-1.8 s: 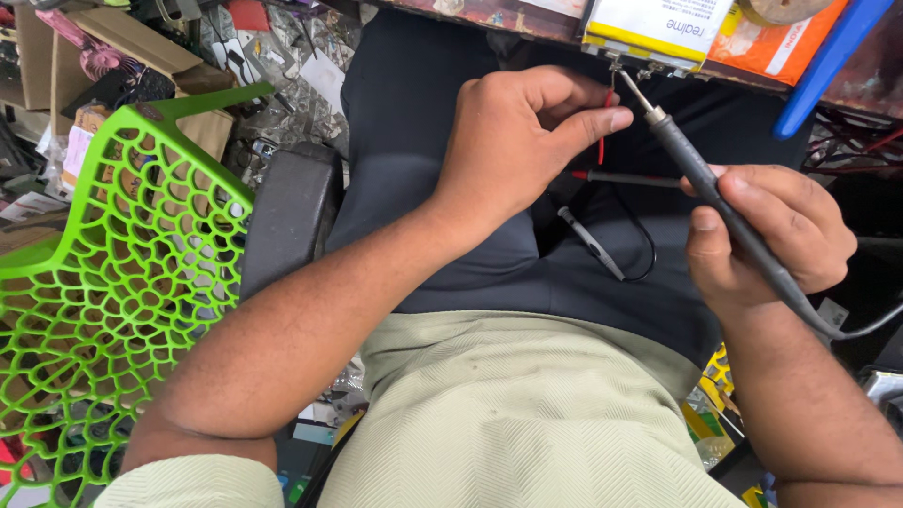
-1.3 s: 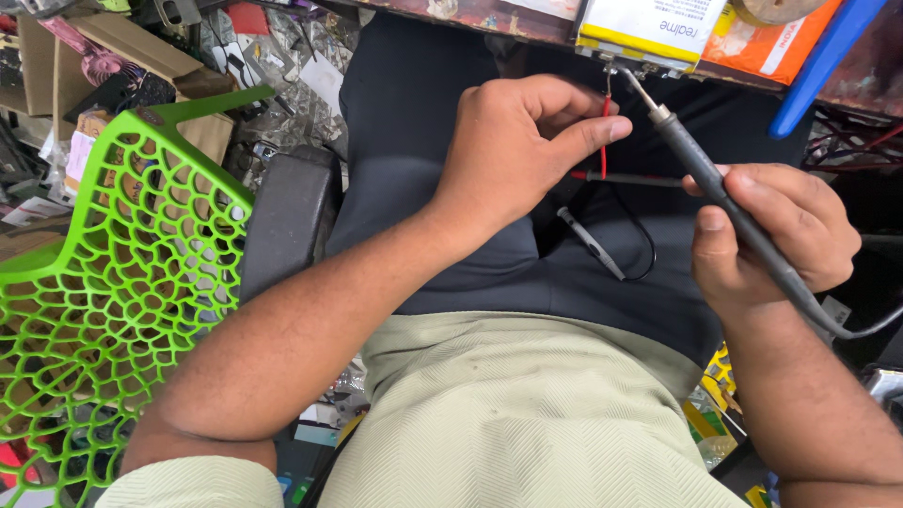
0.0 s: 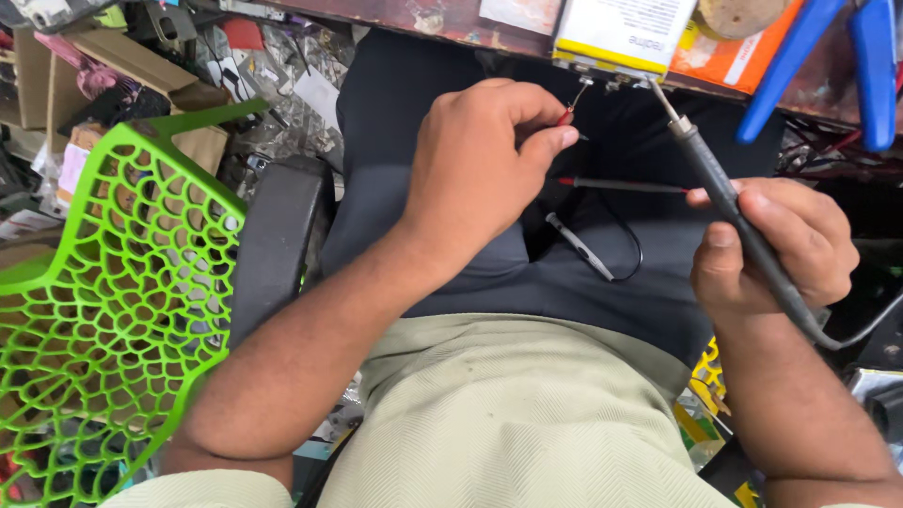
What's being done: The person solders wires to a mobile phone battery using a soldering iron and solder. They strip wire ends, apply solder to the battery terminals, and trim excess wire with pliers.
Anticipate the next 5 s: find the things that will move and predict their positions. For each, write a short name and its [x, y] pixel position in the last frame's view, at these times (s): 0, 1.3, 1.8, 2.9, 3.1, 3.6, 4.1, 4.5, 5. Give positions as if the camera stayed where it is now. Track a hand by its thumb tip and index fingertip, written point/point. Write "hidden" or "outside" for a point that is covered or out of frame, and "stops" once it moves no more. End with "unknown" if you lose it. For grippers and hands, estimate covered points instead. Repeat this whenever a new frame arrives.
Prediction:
gray soldering iron: [731, 209] [632, 223] [646, 196] [660, 192] [657, 194] [661, 191] [667, 189] stops
short red wire: [567, 119] hidden [560, 161] [571, 137] stops
left hand: [575, 129]/[561, 117] [511, 117]/[499, 123] [572, 128]/[565, 114] [585, 124]/[571, 128] [585, 124]/[569, 126] [585, 128]/[572, 128] stops
right hand: [713, 218]/[750, 193] [609, 223]/[634, 215] [642, 203]/[657, 199] [644, 196]/[668, 179] [643, 193]/[667, 180] [646, 191]/[670, 181] [656, 190]/[678, 177] stops

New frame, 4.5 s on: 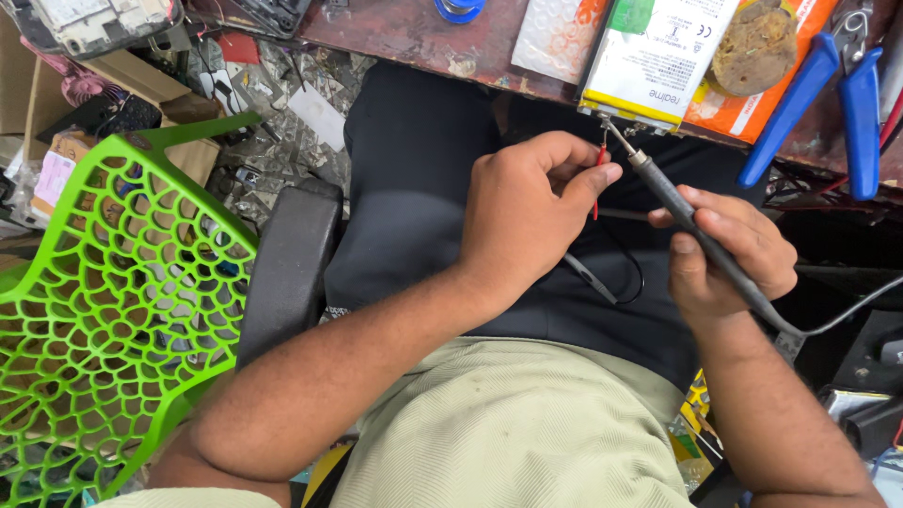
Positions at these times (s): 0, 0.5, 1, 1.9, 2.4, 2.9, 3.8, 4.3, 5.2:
left hand: [616, 164]/[601, 170] [614, 164]/[598, 170] [614, 165]/[597, 167] [614, 165]/[597, 167] [614, 166]/[598, 167] [614, 166]/[599, 164] [616, 161]/[596, 165] [618, 156]/[604, 154] [614, 154]/[601, 148]

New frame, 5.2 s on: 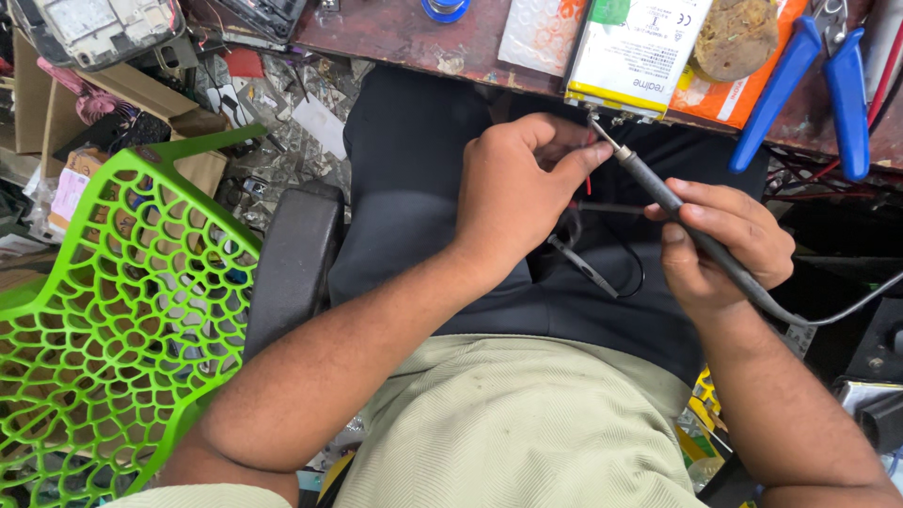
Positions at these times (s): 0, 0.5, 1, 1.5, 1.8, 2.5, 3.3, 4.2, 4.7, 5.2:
gray soldering iron: [679, 213] [689, 218] [686, 214] [684, 212] [709, 210] [716, 215] [713, 217] [749, 234] [833, 213] [776, 216]
blue solder spool: [444, 6] [444, 6] [444, 6] [444, 6] [444, 6] [444, 6] [444, 6] outside [529, 162] [598, 241]
left hand: [606, 145]/[593, 140] [605, 146]/[589, 144] [607, 148]/[590, 152] [607, 148]/[591, 154] [612, 147]/[590, 147] [604, 148]/[585, 154] [603, 149]/[584, 147] outside [587, 174]/[598, 148] [634, 264]/[640, 220]
right hand: [671, 212]/[688, 208] [683, 220]/[700, 210] [675, 219]/[695, 206] [676, 219]/[696, 206] [703, 222]/[730, 205] [705, 230]/[738, 210] [703, 230]/[737, 213] [737, 252]/[775, 233] [785, 260]/[818, 238] [650, 257]/[737, 276]

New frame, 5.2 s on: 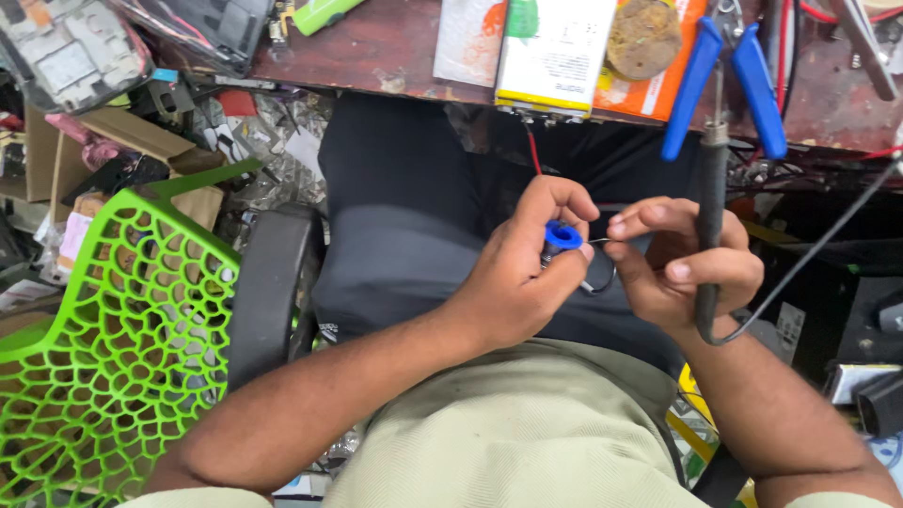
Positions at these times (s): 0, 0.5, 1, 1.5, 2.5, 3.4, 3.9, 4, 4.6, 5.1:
gray soldering iron: [711, 198] [792, 197] [809, 172] [719, 172] [650, 198] [643, 220] stops
blue solder spool: [562, 238] [555, 248] [480, 199] [479, 204] [478, 203] [479, 195] stops
left hand: [586, 254]/[586, 212] [608, 255]/[590, 245] [516, 172]/[509, 179] [506, 168]/[502, 177] [485, 153]/[492, 161] [494, 155]/[496, 162] [501, 156]/[499, 162] [502, 156]/[500, 160] [504, 151]/[500, 156] [496, 152]/[497, 157]
right hand: [606, 248]/[681, 257] [651, 239]/[725, 258] [681, 193]/[766, 211] [671, 241]/[695, 214] [635, 212]/[659, 188] [623, 209]/[636, 191] stops

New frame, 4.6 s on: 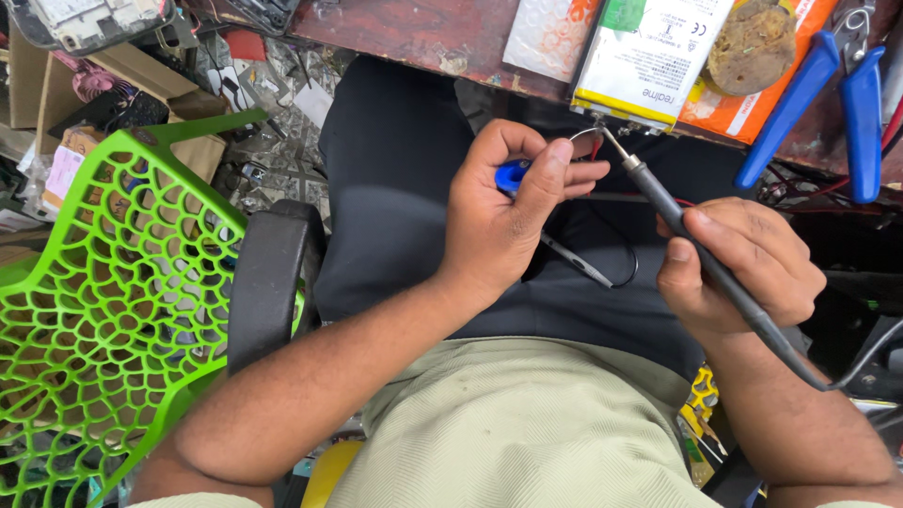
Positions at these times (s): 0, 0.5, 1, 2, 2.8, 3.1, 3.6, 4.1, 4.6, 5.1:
right hand: [675, 226]/[693, 209] [673, 227]/[691, 210] [674, 225]/[693, 209] [677, 223]/[692, 208] [679, 232]/[697, 215] [684, 233]/[701, 215] [676, 230]/[694, 210] [674, 226]/[690, 210] [676, 227]/[692, 209] [692, 237]/[712, 220]

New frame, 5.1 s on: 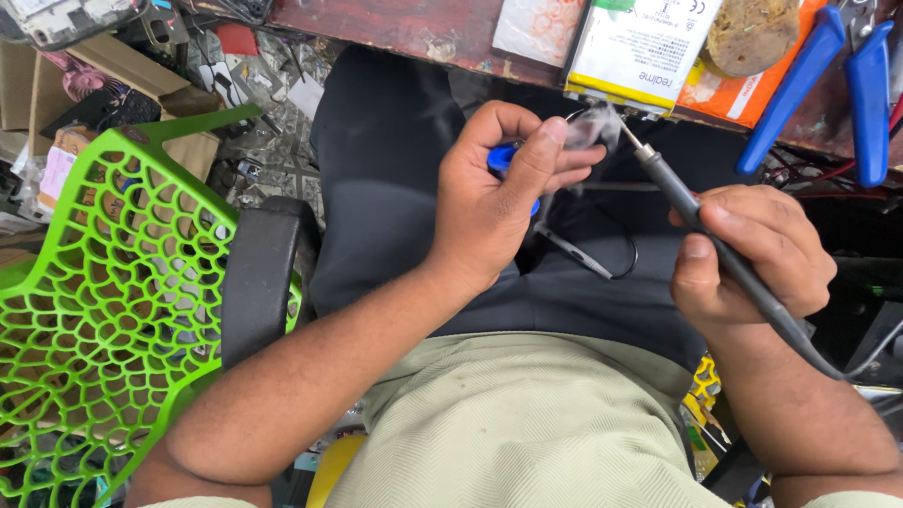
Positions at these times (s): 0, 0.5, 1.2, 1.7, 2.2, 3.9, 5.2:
gray soldering iron: [707, 230] [712, 231] [715, 232] [733, 228] [725, 226] hidden hidden
blue solder spool: [506, 165] [506, 165] [499, 166] [504, 171] [489, 165] [409, 20] outside
blue-handled cutting pliers: [841, 59] [841, 59] [841, 59] [841, 59] [841, 59] [841, 59] outside
left hand: [551, 132]/[547, 141] [551, 130]/[547, 139] [542, 123]/[542, 139] [543, 126]/[542, 139] [527, 127]/[523, 139] [461, 39]/outside [585, 167]/[554, 173]
right hand: [693, 225]/[715, 207] [696, 227]/[718, 207] [703, 234]/[729, 214] [722, 242]/[750, 220] [707, 229]/[735, 212] unknown

